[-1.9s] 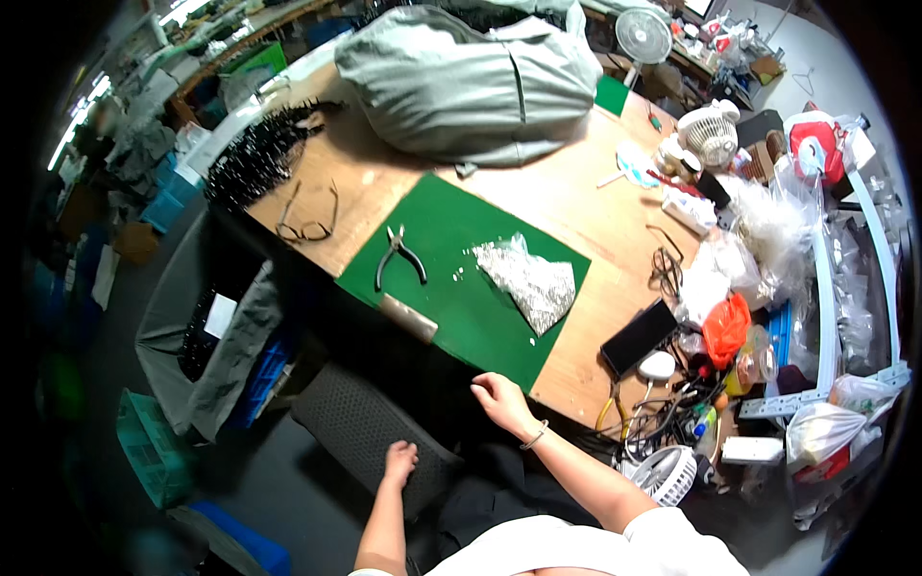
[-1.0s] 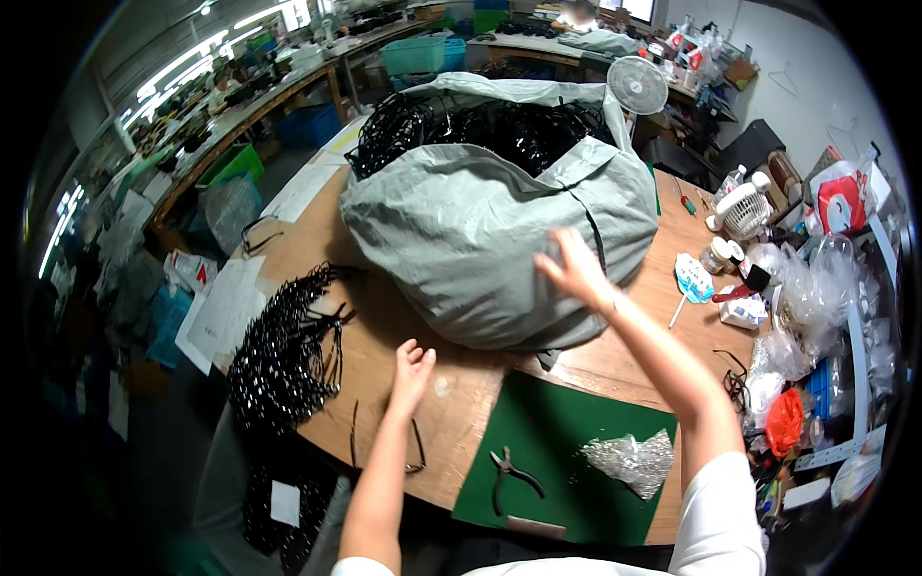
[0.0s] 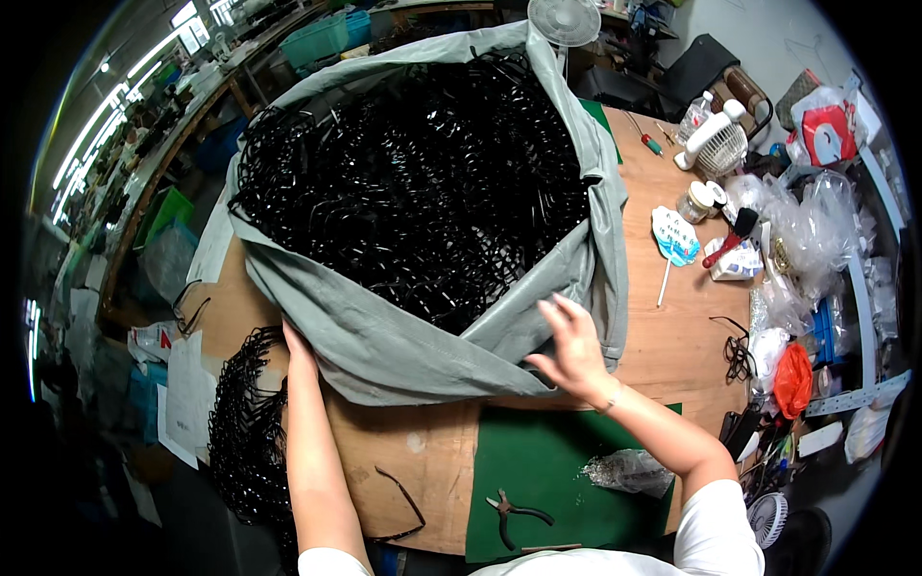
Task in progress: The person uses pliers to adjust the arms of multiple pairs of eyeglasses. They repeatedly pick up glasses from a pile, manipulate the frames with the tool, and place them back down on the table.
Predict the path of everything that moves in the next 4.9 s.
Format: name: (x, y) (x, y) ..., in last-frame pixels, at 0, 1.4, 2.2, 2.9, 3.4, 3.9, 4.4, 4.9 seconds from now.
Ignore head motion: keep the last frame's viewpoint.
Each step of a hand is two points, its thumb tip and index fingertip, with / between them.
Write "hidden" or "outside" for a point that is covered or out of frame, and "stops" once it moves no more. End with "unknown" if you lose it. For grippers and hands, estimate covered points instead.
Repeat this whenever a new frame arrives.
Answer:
large grey sack of eyeglass frames: (425, 223) (494, 294) (507, 365) (543, 469) stops
left hand: (280, 306)/(300, 294) (383, 420)/(411, 401) (381, 420)/(381, 417) unknown
right hand: (535, 353)/(547, 302) (561, 490)/(561, 466) (577, 486)/(583, 470) (589, 542)/(598, 541) outside (600, 533)/(605, 522) (588, 456)/(604, 446) (537, 532)/(547, 520)

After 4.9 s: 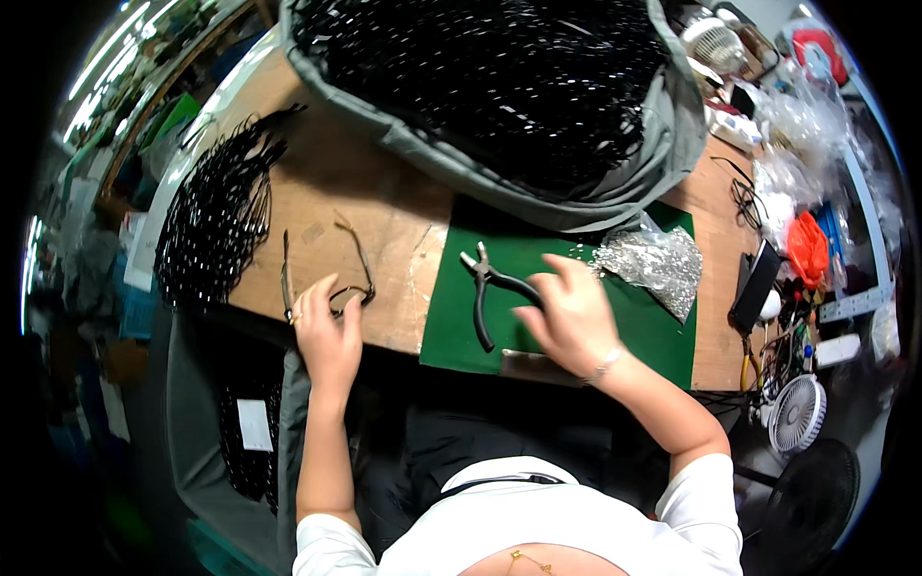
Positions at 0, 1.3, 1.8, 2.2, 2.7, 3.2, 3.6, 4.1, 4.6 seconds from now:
black-handled pliers: (490, 282) (592, 338) (577, 323) (591, 298) (583, 298) (620, 309) (611, 315) (602, 306) (601, 354)
black eyeglass frame: (331, 288) (353, 278) stops
black eyeglass frame: hidden hidden (497, 285) (527, 287) (517, 285) (531, 283) (529, 283) (547, 279) (533, 282)
left hand: (351, 301)/(334, 284) (431, 16)/(480, 9) (524, 352)/(484, 294) (557, 367)/(507, 279) (550, 361)/(506, 282) (568, 359)/(520, 279) (568, 357)/(530, 282) (578, 354)/(537, 279) (554, 369)/(517, 281)
right hand: (527, 314)/(542, 284) (574, 340)/(579, 323) (598, 334)/(588, 299) (599, 312)/(602, 306) (591, 316)/(595, 306) (590, 332)/(592, 332) (578, 336)/(578, 337) (586, 328)/(584, 349) (589, 378)/(582, 378)

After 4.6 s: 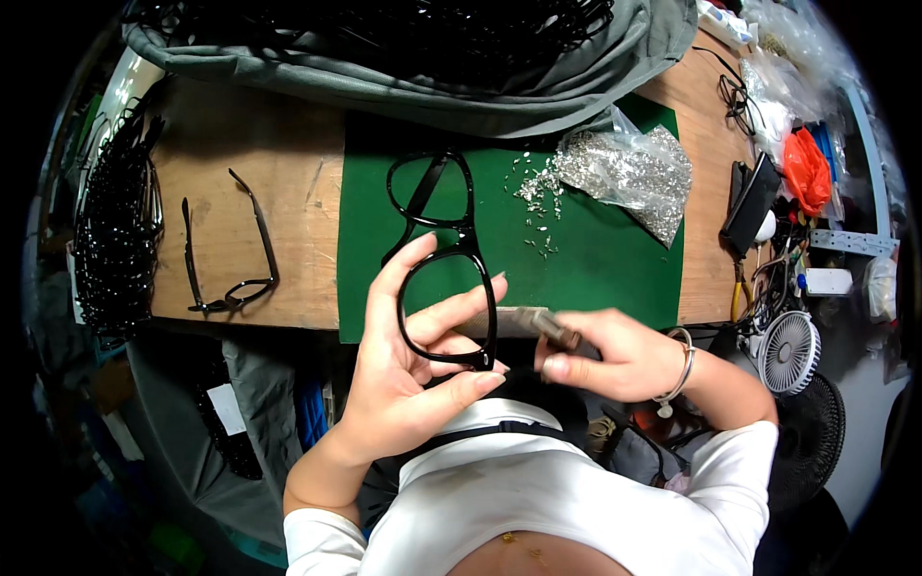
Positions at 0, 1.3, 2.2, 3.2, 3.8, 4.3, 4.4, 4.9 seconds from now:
black-handled pliers: (562, 336) (559, 248) (568, 277) (557, 348) (543, 343) (557, 280) (555, 277) (549, 274)
black eyeglass frame: (447, 245) (439, 280) (494, 324) (480, 371) (488, 378) (372, 286) (318, 268) (260, 257)
left hand: (492, 374)/(424, 243) (481, 368)/(429, 292) (528, 358)/(504, 300) (504, 399)/(508, 346) (509, 399)/(514, 349) (393, 340)/(383, 278) (346, 309)/(333, 256) (264, 274)/(255, 268)
right hand: (547, 370)/(539, 356) (569, 270)/(575, 254) (525, 296)/(529, 294) (547, 376)/(550, 360) (539, 370)/(553, 350) (553, 302)/(559, 284) (553, 302)/(560, 284) (547, 298)/(556, 277)

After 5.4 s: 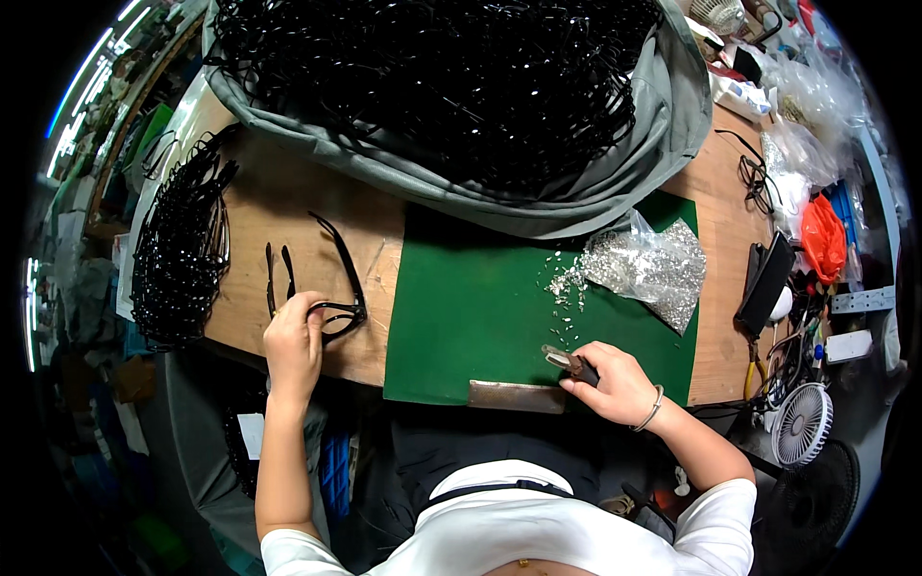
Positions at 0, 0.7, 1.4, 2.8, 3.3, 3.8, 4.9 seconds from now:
black-handled pliers: (573, 364) (577, 360) (571, 361) (567, 378) (575, 333) (571, 344) (579, 371)
black eyeglass frame: (317, 302) (317, 302) (333, 311) (334, 327) stops
black eyeglass frame: (331, 300) (308, 330) (359, 310) stops
black eyeglass frame: hidden hidden hidden (319, 317) (495, 336) (503, 341) (519, 325)
left hand: (318, 309)/(320, 301) (284, 318)/(291, 317) (369, 319)/(342, 320) (330, 386)/(355, 382) (519, 421)/(458, 340) (536, 432)/(491, 346) (554, 429)/(493, 326)
right hand: (568, 385)/(576, 365) (569, 380)/(579, 362) (565, 381)/(574, 362) (580, 392)/(579, 345) (583, 354)/(589, 342) (584, 359)/(589, 345) (556, 410)/(545, 404)

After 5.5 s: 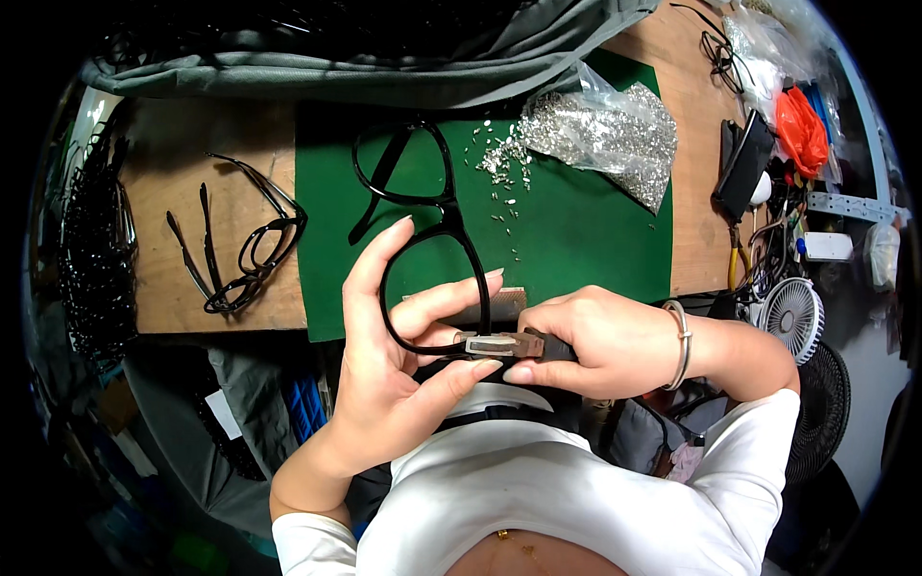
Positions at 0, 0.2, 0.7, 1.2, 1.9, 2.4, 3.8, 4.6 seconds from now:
black-handled pliers: (527, 346) (518, 338) (540, 252) (517, 247) (527, 246) (520, 255) (514, 345) (528, 262)
black eyeglass frame: (432, 223) (437, 220) (417, 281) (437, 335) (463, 324) (458, 358) (441, 382) (415, 350)
left hand: (497, 365)/(394, 224) (487, 350)/(404, 224) (465, 373)/(408, 294) (456, 359)/(457, 346) (493, 369)/(472, 294) (486, 398)/(472, 311) (467, 414)/(475, 354) (440, 391)/(437, 318)
right hand: (516, 379)/(537, 354) (514, 370)/(536, 347) (542, 276)/(544, 258) (531, 265)/(533, 249) (483, 287)/(492, 293) (493, 299)/(492, 310) (513, 381)/(523, 359) (524, 284)/(531, 262)

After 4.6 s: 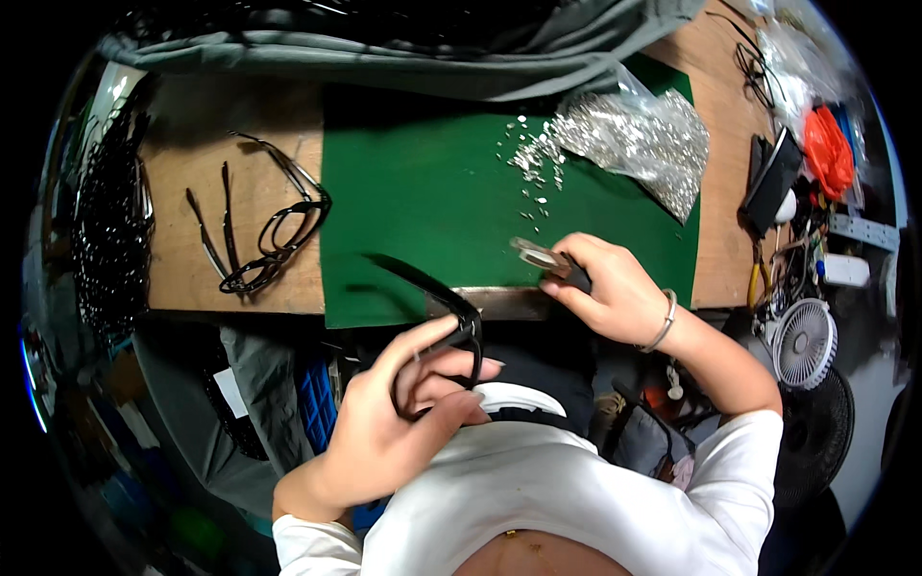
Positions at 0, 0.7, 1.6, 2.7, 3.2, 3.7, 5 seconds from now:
black-handled pliers: (556, 264) (555, 255) (534, 293) (600, 293) (574, 291) (568, 352) (531, 234)
black eyeglass frame: (439, 346) (292, 213) (301, 222) stops
black eyeglass frame: hidden hidden (337, 324) (468, 224) (501, 221) (478, 226) (460, 304)
left hand: (459, 388)/(463, 314) (297, 230)/(283, 218) (55, 342)/(107, 120) (538, 328)/(464, 231) (540, 351)/(476, 227) (519, 378)/(438, 224) (494, 419)/(453, 291)
right hand: (550, 285)/(559, 264) (548, 283)/(557, 263) (564, 301)/(554, 253) (544, 324)/(552, 310) (537, 340)/(534, 329) (558, 385)/(554, 369) (546, 258)/(554, 243)

